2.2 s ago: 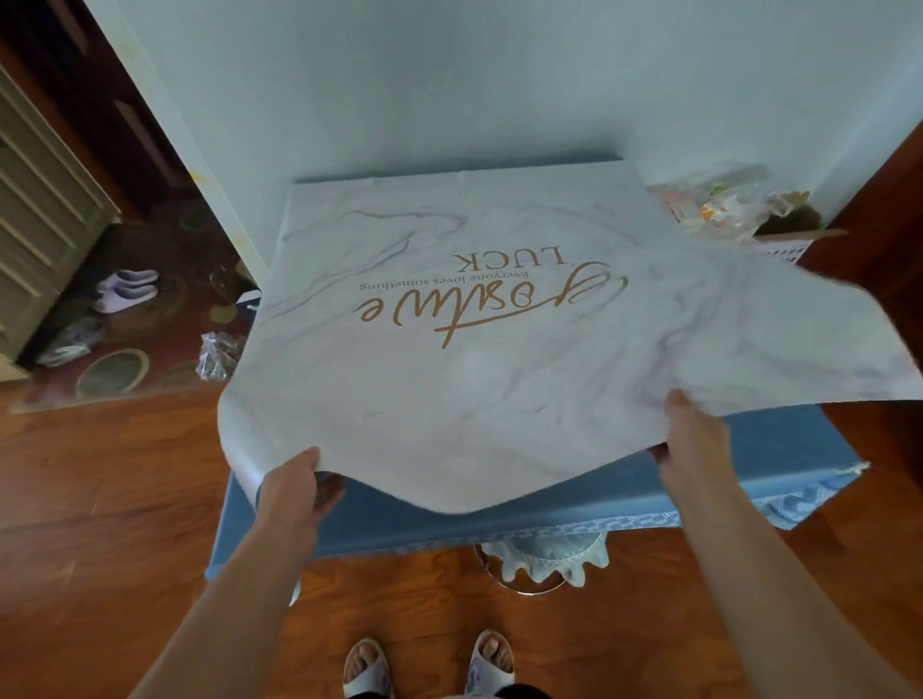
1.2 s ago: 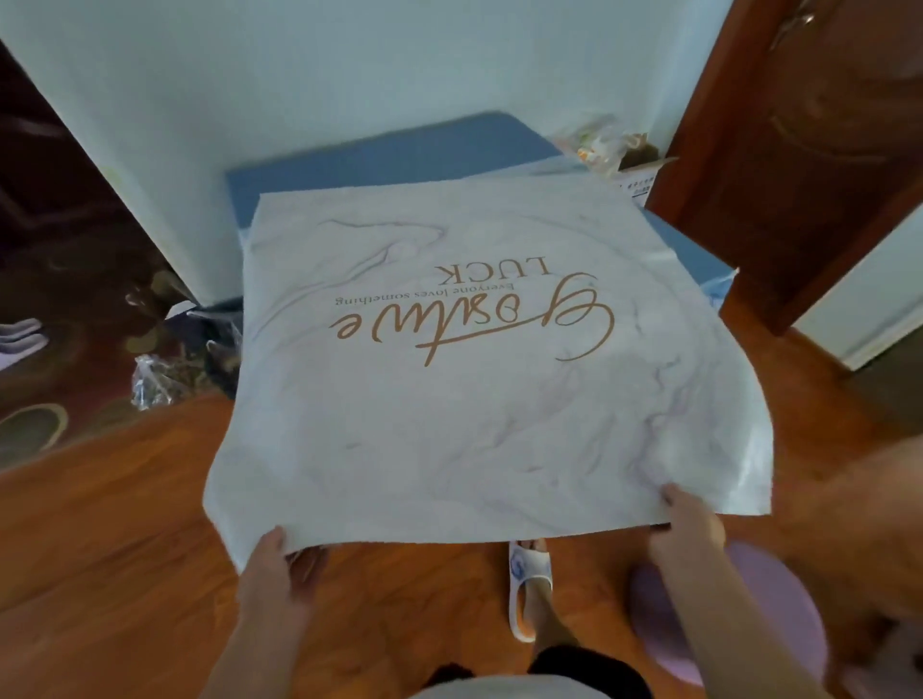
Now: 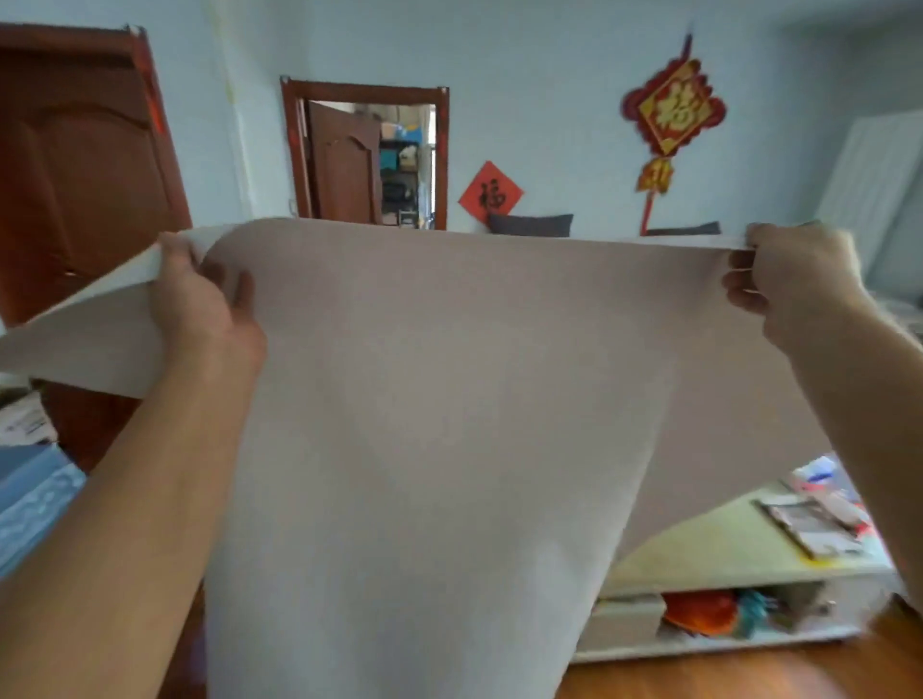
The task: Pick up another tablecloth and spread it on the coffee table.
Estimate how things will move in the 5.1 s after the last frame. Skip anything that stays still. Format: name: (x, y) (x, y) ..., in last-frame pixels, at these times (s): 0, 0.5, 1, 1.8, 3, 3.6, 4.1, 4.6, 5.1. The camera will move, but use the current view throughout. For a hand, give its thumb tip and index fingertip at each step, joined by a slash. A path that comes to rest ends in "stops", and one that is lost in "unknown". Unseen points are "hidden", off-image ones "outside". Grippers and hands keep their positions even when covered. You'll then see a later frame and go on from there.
white marble-pattern tablecloth with gold lettering: (447, 432) (662, 437) (758, 442) (677, 397) (645, 467) (656, 487) (664, 489) (652, 500) (677, 484)
left hand: (168, 231)/(191, 234) (489, 284)/(471, 301) (612, 334)/(594, 345) (567, 301)/(555, 309) (684, 522)/(689, 524) (764, 585)/(770, 590) (787, 608)/(792, 611) (739, 574)/(743, 578) (810, 549)/(769, 528)
right hand: (756, 232)/(752, 236) (888, 297)/(882, 300) outside (766, 312)/(763, 313) (824, 557)/(820, 557) (828, 570)/(833, 571) (835, 566)/(834, 573) (825, 583)/(829, 590) (837, 497)/(830, 498)

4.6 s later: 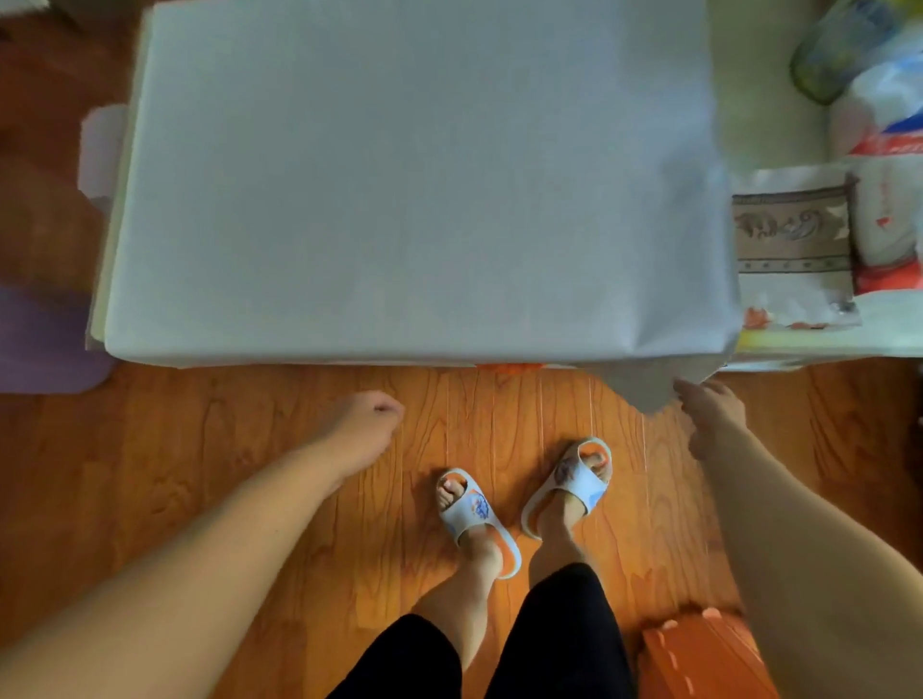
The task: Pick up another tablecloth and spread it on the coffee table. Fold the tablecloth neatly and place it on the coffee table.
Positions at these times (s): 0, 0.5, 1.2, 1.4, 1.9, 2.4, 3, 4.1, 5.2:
white marble-pattern tablecloth with gold lettering: (418, 187) (353, 190) (349, 140) (334, 149) (288, 146) (250, 115) (309, 217) (410, 206) (429, 238)
left hand: (396, 409)/(410, 411) (480, 456)/(450, 364) (460, 302)/(502, 267) (484, 266)/(505, 251) (197, 349)/(220, 321) (86, 261)/(82, 292) (47, 477)/(53, 473) outside (258, 85)/(261, 69)
right hand: (671, 380)/(680, 383) (723, 317)/(714, 302) outside (579, 274)/(531, 196) (545, 110)/(527, 129) (657, 277)/(643, 222) (715, 572)/(687, 504) outside (404, 85)/(406, 71)

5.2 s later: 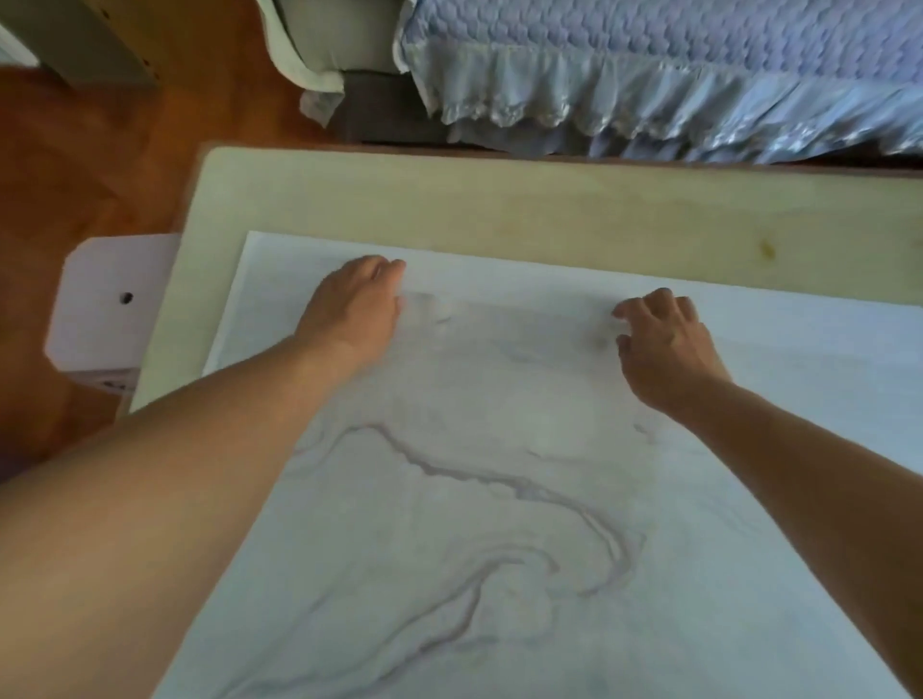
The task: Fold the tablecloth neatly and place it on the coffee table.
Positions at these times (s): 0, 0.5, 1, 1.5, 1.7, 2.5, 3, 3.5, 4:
white marble-pattern tablecloth with gold lettering: (577, 483) (545, 420) (521, 405) (485, 396) (486, 396) (505, 404) (513, 411) (579, 437) (720, 455)
left hand: (393, 300)/(394, 270) (360, 247)/(358, 251) (277, 266)/(232, 243) (247, 258)/(244, 251) (246, 256)/(245, 250) (405, 305)/(387, 242) (410, 301)/(396, 231) (508, 330)/(484, 276) (691, 344)/(660, 272)
right hand: (629, 335)/(624, 309) (619, 286)/(620, 292) (506, 275)/(516, 265) (489, 264)/(486, 267) (489, 263)/(486, 267) (494, 259)/(489, 264) (493, 261)/(489, 264) (651, 414)/(657, 370) outside

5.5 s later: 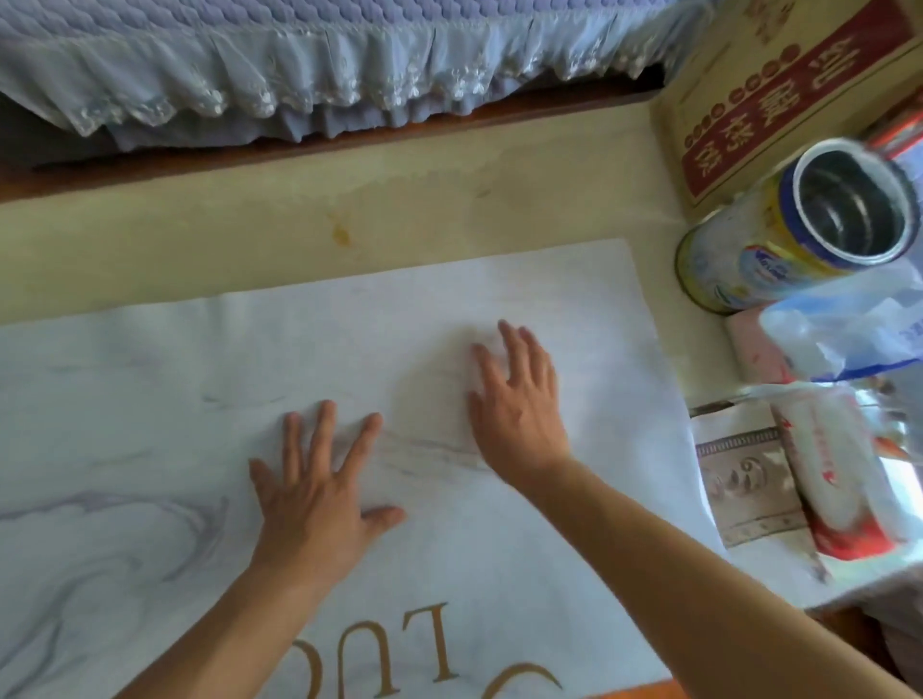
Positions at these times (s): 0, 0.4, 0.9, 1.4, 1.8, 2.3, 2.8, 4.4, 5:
white marble-pattern tablecloth with gold lettering: (346, 483) (337, 492) (272, 562) (337, 559) (374, 561) (375, 567) (411, 551) (293, 595) (127, 623)
left hand: (402, 508)/(367, 417) (404, 501)/(369, 413) outside/(405, 693) outside/(404, 697) outside/(406, 696) outside outside/(514, 695) unknown
right hand: (484, 396)/(488, 346) (611, 464)/(630, 419) outside outside/(524, 689) outside/(687, 660) (675, 690)/(689, 687) (561, 694)/(559, 697) outside/(395, 665) outside

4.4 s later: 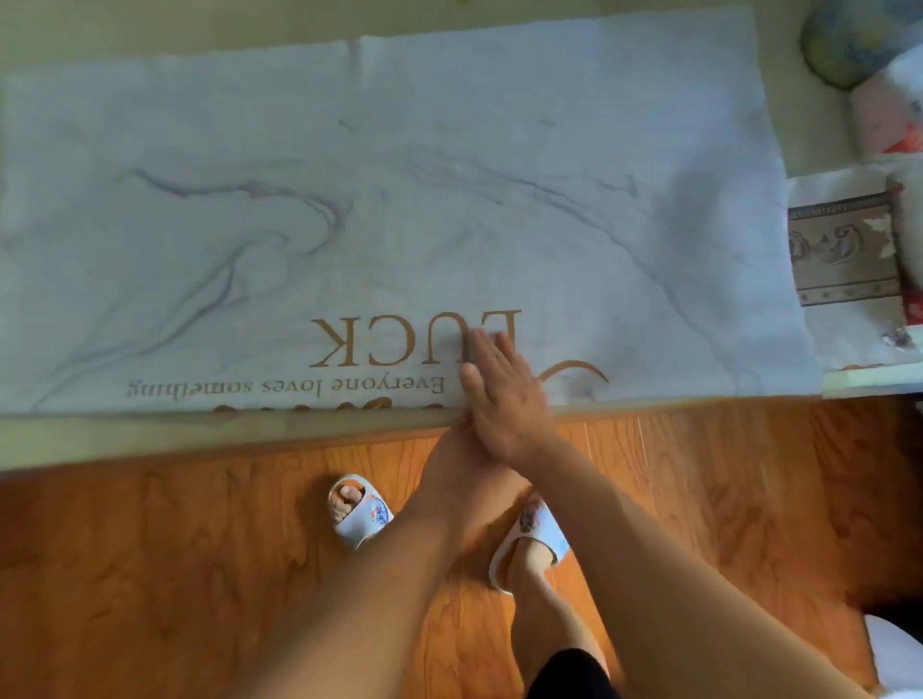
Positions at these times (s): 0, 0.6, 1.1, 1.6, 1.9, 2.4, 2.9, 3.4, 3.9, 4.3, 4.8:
white marble-pattern tablecloth with gold lettering: (404, 231) (285, 233) (190, 242) (170, 244) (155, 244) (130, 249) (168, 245) (96, 285) (111, 270) (85, 254) (373, 218)
right hand: (463, 367)/(471, 332) (262, 383)/(277, 332) (175, 407)/(189, 357) (167, 408)/(182, 356) (155, 421)/(176, 356) (261, 411)/(232, 338) (258, 404)/(236, 335) (119, 442)/(55, 383) (218, 447)/(168, 377) (121, 373)/(152, 362) (453, 265)/(463, 269)

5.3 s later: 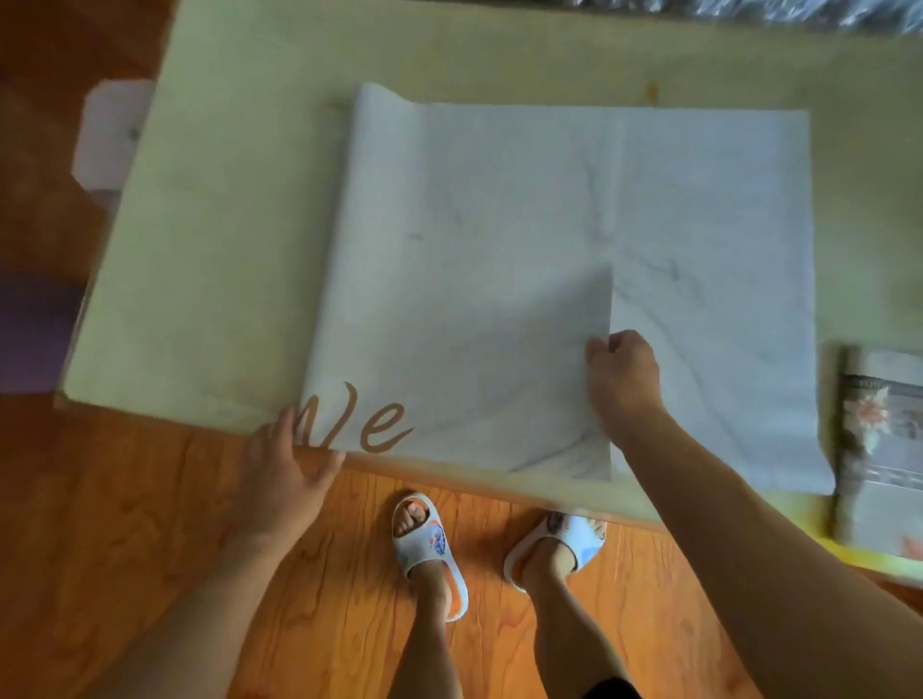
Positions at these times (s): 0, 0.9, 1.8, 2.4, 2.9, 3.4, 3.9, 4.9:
white marble-pattern tablecloth with gold lettering: (534, 288) (530, 295) (564, 339) (563, 345) (559, 337) (436, 290) (469, 258) (471, 255)
left hand: (339, 454)/(298, 406) (329, 431)/(320, 408) (337, 420)/(347, 348) (355, 424)/(354, 346) (346, 372)/(347, 392) (256, 396)/(256, 449) (327, 382)/(323, 415) (334, 430)/(334, 421)
right hand: (599, 339)/(598, 352) (723, 324)/(718, 344) (735, 486)/(731, 489) (732, 487)/(753, 493) (704, 545)/(684, 536) (627, 412)/(632, 423) (657, 407)/(664, 409) (466, 384)/(480, 343)

